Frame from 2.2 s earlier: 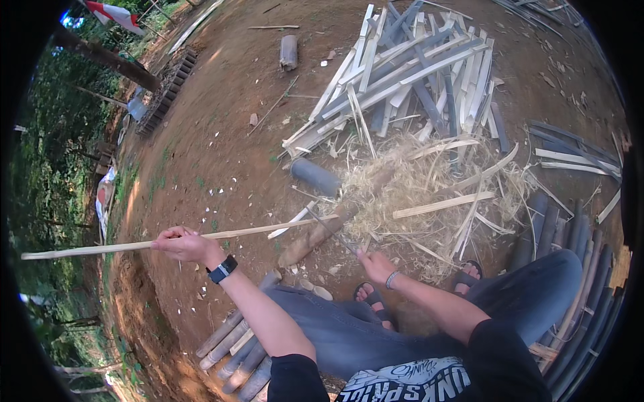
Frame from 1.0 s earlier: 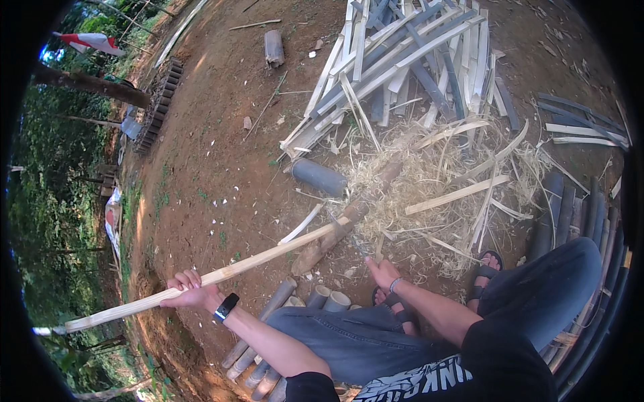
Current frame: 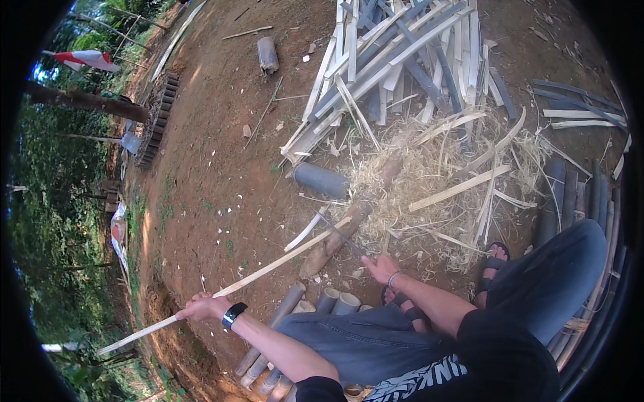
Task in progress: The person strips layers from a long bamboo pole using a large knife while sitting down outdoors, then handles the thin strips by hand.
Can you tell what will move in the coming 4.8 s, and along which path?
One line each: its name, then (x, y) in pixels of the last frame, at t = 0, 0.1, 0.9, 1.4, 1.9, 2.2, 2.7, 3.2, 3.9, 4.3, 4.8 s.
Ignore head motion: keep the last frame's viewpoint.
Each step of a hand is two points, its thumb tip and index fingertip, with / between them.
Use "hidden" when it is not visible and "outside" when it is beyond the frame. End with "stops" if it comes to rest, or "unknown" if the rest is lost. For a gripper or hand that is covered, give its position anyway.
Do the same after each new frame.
long pale bamboo strip: (235, 286) (235, 287) (230, 282) (228, 284) (228, 280) (230, 270) (227, 275) (224, 274) (230, 288) (235, 288) (241, 290)
large knife: (345, 239) (356, 229) (344, 236) (361, 231) (343, 240) (326, 237) (333, 240) (336, 243) (322, 244) (339, 238) (367, 226)
left hand: (176, 318)/(196, 307) (177, 318)/(196, 307) (171, 315)/(191, 301) (169, 318)/(191, 301) (167, 317)/(192, 298) (164, 306)/(193, 285) (165, 312)/(193, 290) (166, 311)/(191, 289) (177, 332)/(204, 304) (180, 333)/(207, 308) (194, 334)/(216, 314)
right hand: (365, 255)/(379, 270) (368, 249)/(380, 266) (359, 254)/(375, 272) (365, 249)/(377, 268) (358, 258)/(372, 277) (343, 264)/(353, 289) (346, 262)/(352, 285) (349, 263)/(359, 281) (343, 272)/(354, 292) (355, 260)/(364, 282) (374, 247)/(383, 268)

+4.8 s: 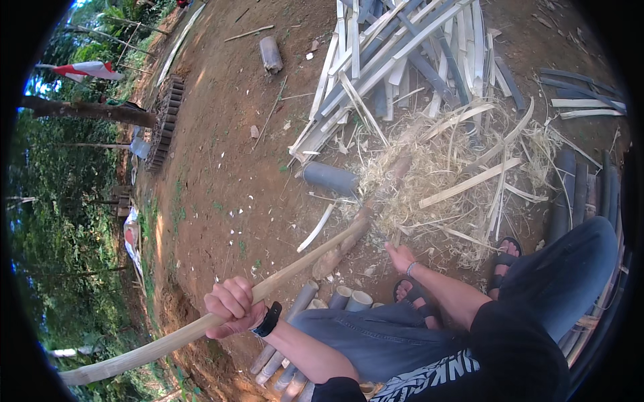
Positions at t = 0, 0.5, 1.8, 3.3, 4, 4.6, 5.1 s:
long pale bamboo strip: (252, 295) (249, 291) (208, 292) (170, 278) (175, 281) (188, 294) (201, 296)
large knife: (378, 223) (376, 225) (307, 242) (369, 218) (367, 223) (336, 230) (360, 231)
left hand: (206, 339)/(229, 319) (199, 335)/(228, 312) (185, 316)/(221, 291) (194, 296)/(234, 266) (180, 288)/(214, 269) (187, 306)/(220, 283) (190, 315)/(225, 288)
right hand: (386, 244)/(395, 265) (385, 249)/(391, 267) (334, 269)/(348, 298) (382, 238)/(383, 257) (378, 246)/(382, 268) (358, 256)/(362, 282) (372, 254)/(377, 274)

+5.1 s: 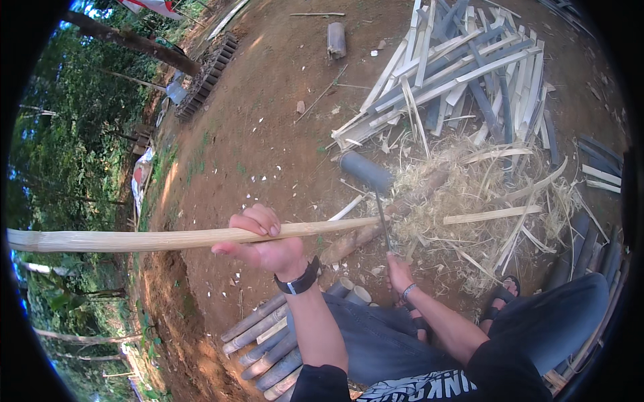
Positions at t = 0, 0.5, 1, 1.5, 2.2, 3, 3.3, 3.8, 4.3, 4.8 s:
long pale bamboo strip: (229, 237) (238, 238) (245, 243) (263, 250) (171, 284) (190, 319) (191, 326) (205, 354) stops
large knife: (384, 227) (370, 226) (360, 229) (375, 232) (356, 243) (323, 251) (333, 254) (344, 249) (353, 251) (343, 245)
left hand: (210, 253)/(258, 236) (208, 261)/(260, 241) (219, 270)/(273, 248) (238, 281)/(291, 251) (45, 280)/(55, 231) (63, 335)/(110, 334) (57, 341)/(110, 338) unknown
right hand: (389, 252)/(388, 273) (384, 252)/(389, 281) (382, 266)/(389, 297) (387, 267)/(393, 301) (381, 287)/(388, 306) (365, 304)/(378, 336) (364, 308)/(374, 342) (379, 301)/(385, 332) (380, 300)/(387, 329) (371, 294)/(376, 326)

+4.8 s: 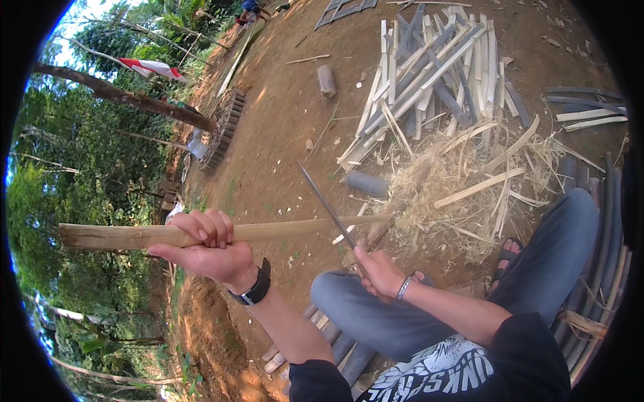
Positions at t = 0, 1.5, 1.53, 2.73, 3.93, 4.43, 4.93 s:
large knife: (333, 216) (331, 220) (330, 223) (320, 220) (346, 228) (316, 228) (346, 227)
left hand: (147, 255)/(196, 238) (146, 246)/(192, 228) (146, 250)/(192, 231) (147, 254)/(194, 236) (146, 253)/(192, 241) (143, 245)/(183, 227) (143, 247)/(181, 232)
right hand: (359, 248)/(372, 279) (359, 251)/(370, 282) (357, 252)/(370, 283) (359, 259)/(377, 283) (374, 262)/(385, 288) (339, 266)/(352, 284) (353, 256)/(359, 284)

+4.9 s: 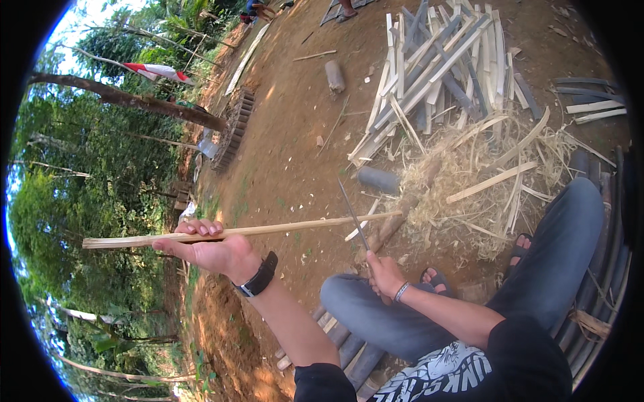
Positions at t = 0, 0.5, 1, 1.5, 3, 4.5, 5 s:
long pale bamboo strip: (248, 230) (246, 231) (248, 223) (253, 223) (256, 211) (275, 262) (271, 267)
large knife: (357, 225) (330, 225) (338, 218) (340, 225) (346, 212) (323, 246) (325, 248)
left hand: (152, 251)/(189, 234) (153, 253)/(196, 233) (154, 241)/(197, 223) (152, 249)/(196, 231) (157, 236)/(209, 216) (174, 315)/(216, 296) (176, 321)/(217, 299)
right hand: (364, 254)/(370, 283) (361, 266)/(373, 292) (359, 255)/(371, 280) (373, 256)/(382, 282) (383, 252)/(397, 281) (359, 286)/(372, 298) (359, 291)/(372, 302)

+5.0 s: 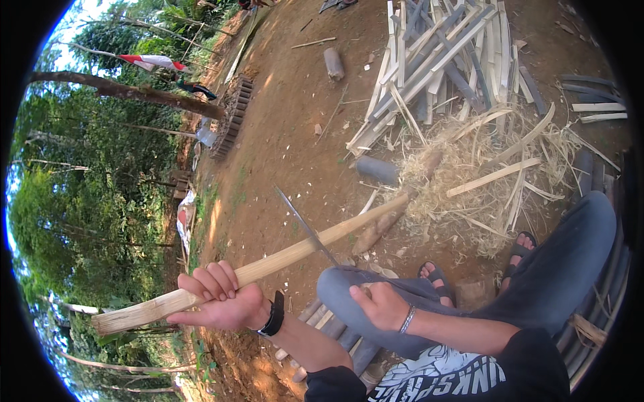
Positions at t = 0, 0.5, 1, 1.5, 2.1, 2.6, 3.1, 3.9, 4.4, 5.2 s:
long pale bamboo strip: (262, 267) (260, 272) (262, 268) (271, 269) (279, 265) (278, 254) hidden hidden (279, 247) (281, 246)
large knife: (319, 244) (335, 237) (321, 244) (368, 224) (354, 228) (312, 239) (341, 225) (332, 229) (354, 218) (355, 219)
left hand: (167, 323)/(207, 301) (168, 323)/(208, 299) (166, 321)/(208, 298) (168, 328)/(209, 305) (167, 326)/(208, 308) (162, 305)/(195, 292) unknown
right hand: (354, 291)/(367, 301) (365, 277)/(382, 295) (365, 279)/(384, 295) (387, 258)/(399, 284) (381, 263)/(389, 289) (347, 272)/(362, 287) (366, 257)/(377, 278) (367, 257)/(381, 277) (375, 250)/(388, 274) (379, 246)/(393, 269)

